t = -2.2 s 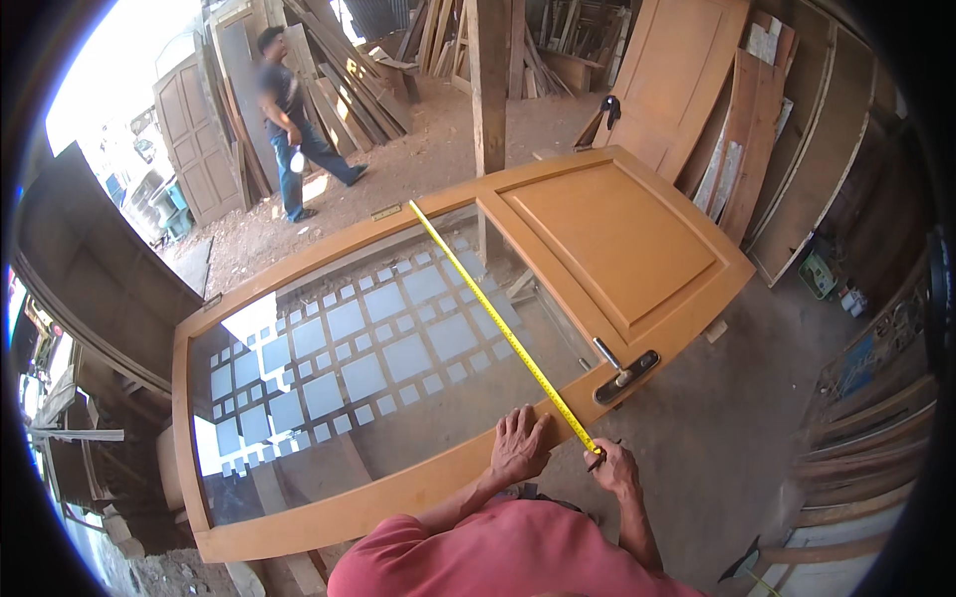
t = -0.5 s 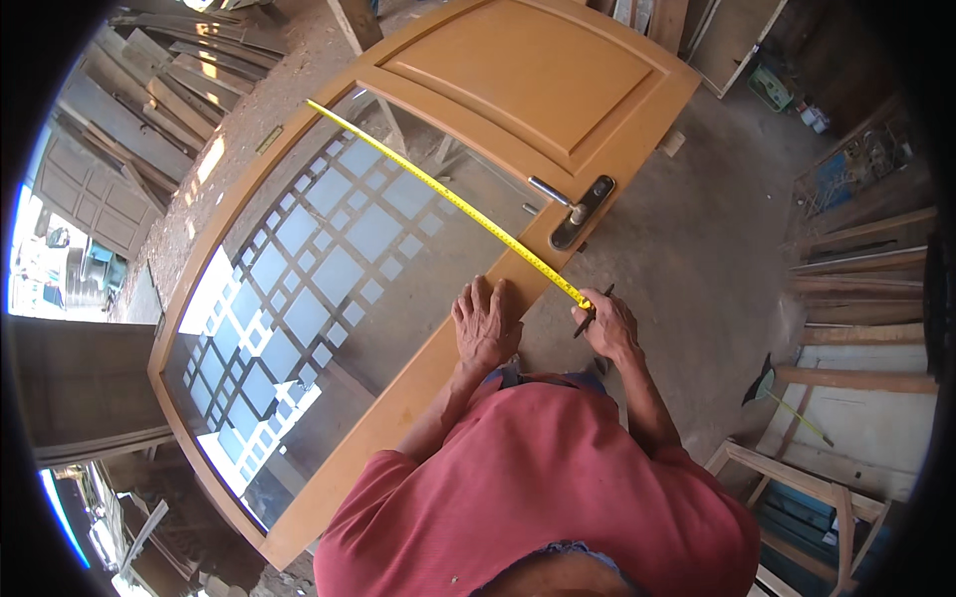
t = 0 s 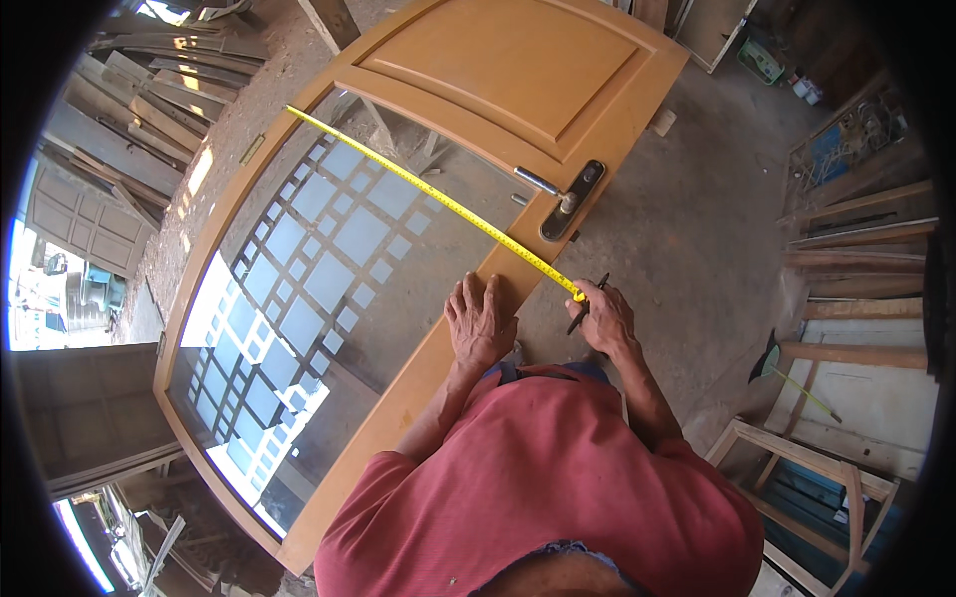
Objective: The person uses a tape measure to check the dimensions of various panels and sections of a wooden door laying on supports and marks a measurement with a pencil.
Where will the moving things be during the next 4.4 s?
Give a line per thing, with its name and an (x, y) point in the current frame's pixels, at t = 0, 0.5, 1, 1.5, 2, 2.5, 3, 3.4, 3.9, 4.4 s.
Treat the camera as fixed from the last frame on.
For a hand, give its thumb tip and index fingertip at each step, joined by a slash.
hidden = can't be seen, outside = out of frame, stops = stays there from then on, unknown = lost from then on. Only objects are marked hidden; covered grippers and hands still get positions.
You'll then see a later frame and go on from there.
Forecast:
yellow tape measure: (580, 298) (578, 297) (579, 296) (580, 294) (569, 286) (554, 307) (501, 374) (440, 439) (364, 415) (340, 414)
dark pencil: (587, 304) (585, 303) (586, 302) (586, 302) (574, 299) hidden hidden hidden (377, 416) (343, 412)
left hand: (511, 324)/(494, 277) (510, 323)/(493, 276) (509, 321)/(493, 275) (511, 320)/(495, 274) (514, 307)/(492, 267) (487, 365)/(442, 347) (446, 405)/(434, 396) (383, 497)/(384, 492) (357, 522)/(354, 521) (315, 544)/(308, 558)
right hand: (571, 304)/(579, 284) (569, 303)/(577, 283) (569, 301)/(577, 282) (570, 301)/(578, 281) (560, 278)/(558, 271) (536, 298)/(529, 297) (487, 382)/(478, 377) (429, 450)/(422, 443) (360, 431)/(350, 414) (343, 423)/(320, 403)

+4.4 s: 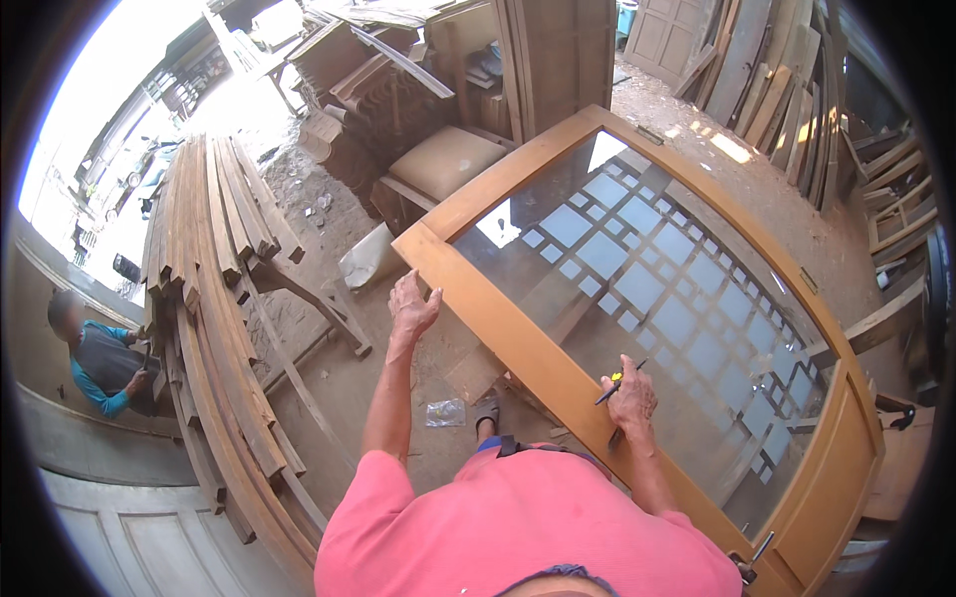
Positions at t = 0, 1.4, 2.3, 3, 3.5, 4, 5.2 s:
yellow tape measure: (617, 381) (628, 374) (628, 359) (623, 347) (613, 337) (606, 306) (534, 274)
dark pencil: (618, 384) (630, 378) (630, 364) (625, 354) (615, 341) (609, 312) (540, 279)
left hand: (439, 292)/(414, 271) (440, 229)/(443, 242) (439, 227)/(444, 240) (443, 228)/(432, 218) (475, 283)/(461, 258) (501, 295)/(474, 270) (504, 296)/(484, 267)
right hand: (608, 382)/(628, 358) (619, 372)/(637, 359) (619, 359)/(638, 346) (613, 349)/(637, 329) (604, 339)/(624, 316) (598, 313)/(613, 289) (526, 283)/(538, 254)

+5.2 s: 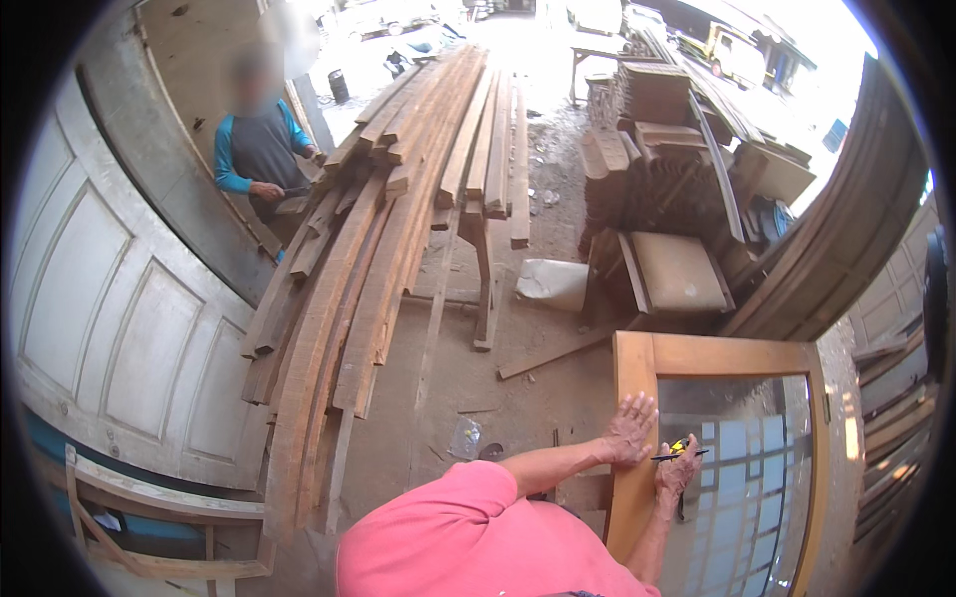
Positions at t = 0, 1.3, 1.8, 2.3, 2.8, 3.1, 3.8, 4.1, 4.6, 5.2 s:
yellow tape measure: (678, 448) (683, 414) (682, 415) (681, 413) (681, 414) (680, 414) (757, 451) (662, 418) (645, 402) (648, 407)
dark pencil: (678, 455) (683, 422) (681, 423) (680, 422) (679, 423) (679, 423) (745, 459) (655, 430) (645, 409) (646, 415)
left hand: (647, 446)/(654, 409) (621, 452)/(644, 424) (516, 416)/(520, 405) (419, 463)/(417, 454) (484, 471)/(482, 465) (490, 459)/(485, 456) (499, 448)/(493, 453) stops
right hand: (667, 448)/(695, 436) (675, 411)/(698, 402) (674, 410)/(696, 405) (672, 410)/(695, 403) (670, 410)/(694, 402) (672, 411)/(695, 404) (775, 441)/(767, 442) (651, 415)/(681, 403) (634, 407)/(658, 384) (640, 406)/(663, 389)

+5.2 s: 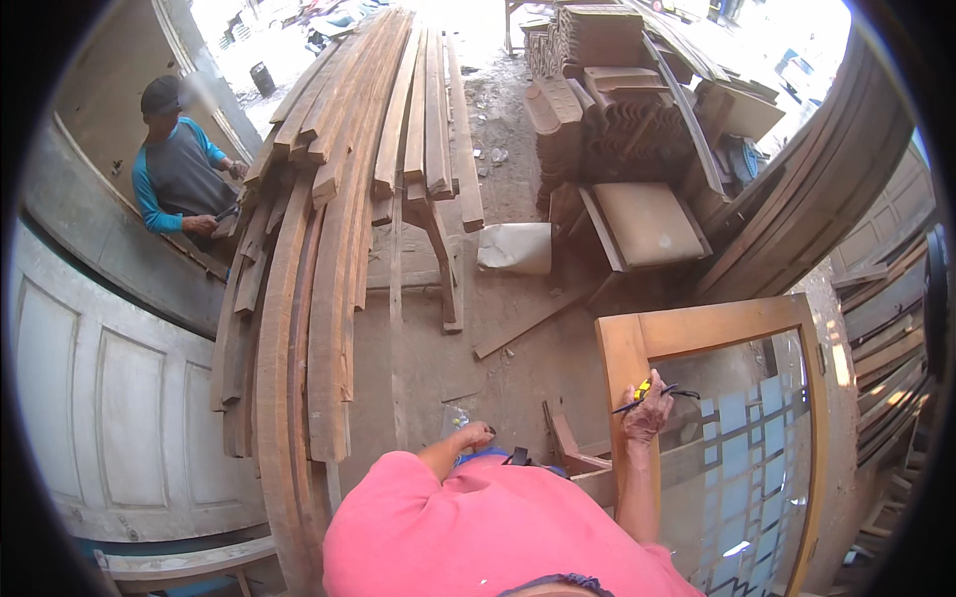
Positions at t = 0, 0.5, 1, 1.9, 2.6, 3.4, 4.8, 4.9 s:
yellow tape measure: (642, 391) (640, 389) (648, 395) (640, 392) (672, 399) (627, 363) (741, 384) (724, 390)
dark pencil: (641, 400) (637, 401) (649, 407) (635, 401) (657, 406) (618, 370) (739, 384) (722, 390)
left hand: (492, 437)/(487, 443) (488, 436)/(485, 435) (541, 360)/(540, 368) (638, 316)/(621, 322) (632, 335)/(620, 337) (662, 342)/(657, 344) (625, 344)/(611, 349) (625, 345)/(611, 349)
right hand: (633, 390)/(657, 371) (628, 388)/(654, 370) (633, 390)/(666, 382) (628, 386)/(659, 383) (668, 388)/(682, 407) (623, 350)/(648, 370) (743, 372)/(732, 387) (726, 380)/(715, 395)

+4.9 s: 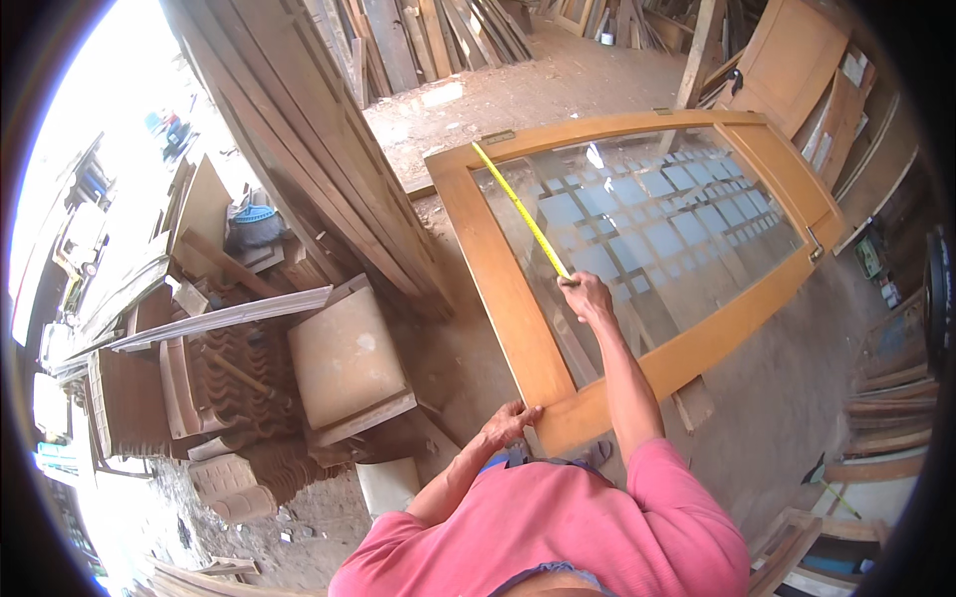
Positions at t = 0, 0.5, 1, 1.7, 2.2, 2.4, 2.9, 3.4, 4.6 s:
yellow tape measure: (569, 281) (649, 453) (633, 461) (627, 465) (629, 463) (627, 464) (625, 465) (625, 465) (644, 407)
dark pencil: (569, 284) (652, 463) (637, 470) (630, 473) (632, 471) (629, 473) (628, 473) (627, 473) (645, 417)
left hand: (540, 408)/(537, 416) (529, 408)/(525, 417) (526, 405)/(523, 414) (525, 407)/(523, 414) (528, 405)/(524, 415) (526, 406)/(524, 416) (527, 407)/(523, 416) (525, 406)/(522, 416) (535, 403)/(530, 395)
right hand: (561, 281)/(572, 289) (638, 453)/(648, 442) (623, 465)/(631, 454) (617, 466)/(625, 459) (619, 465)/(627, 457) (617, 465)/(624, 458) (615, 467)/(623, 459) (615, 467)/(623, 459) (639, 405)/(641, 400)

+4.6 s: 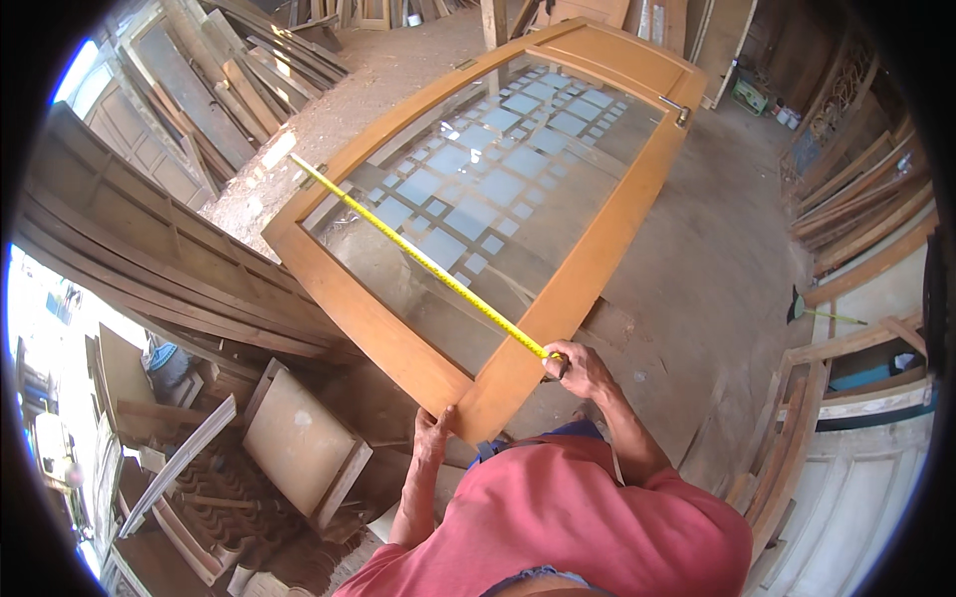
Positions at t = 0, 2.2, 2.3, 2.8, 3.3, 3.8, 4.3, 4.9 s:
yellow tape measure: (554, 360) (616, 331) (614, 331) (617, 294) (638, 232) (648, 182) (650, 157) (709, 177)
dark pencil: (560, 369) (623, 335) (621, 334) (621, 302) (642, 239) (650, 185) (650, 160) (711, 180)
left hand: (450, 406)/(447, 398) (455, 380)/(405, 364) (528, 358)/(487, 324) (552, 349)/(525, 305) (566, 345)/(537, 305) (610, 285)/(581, 253) (623, 248)/(597, 215) (641, 223)/(624, 187)
right hand: (546, 361)/(548, 354) (609, 335)/(611, 323) (607, 336)/(608, 325) (611, 296)/(609, 294) (631, 229)/(631, 228) (643, 178)/(644, 181) (647, 157)/(650, 160) (706, 180)/(705, 172)

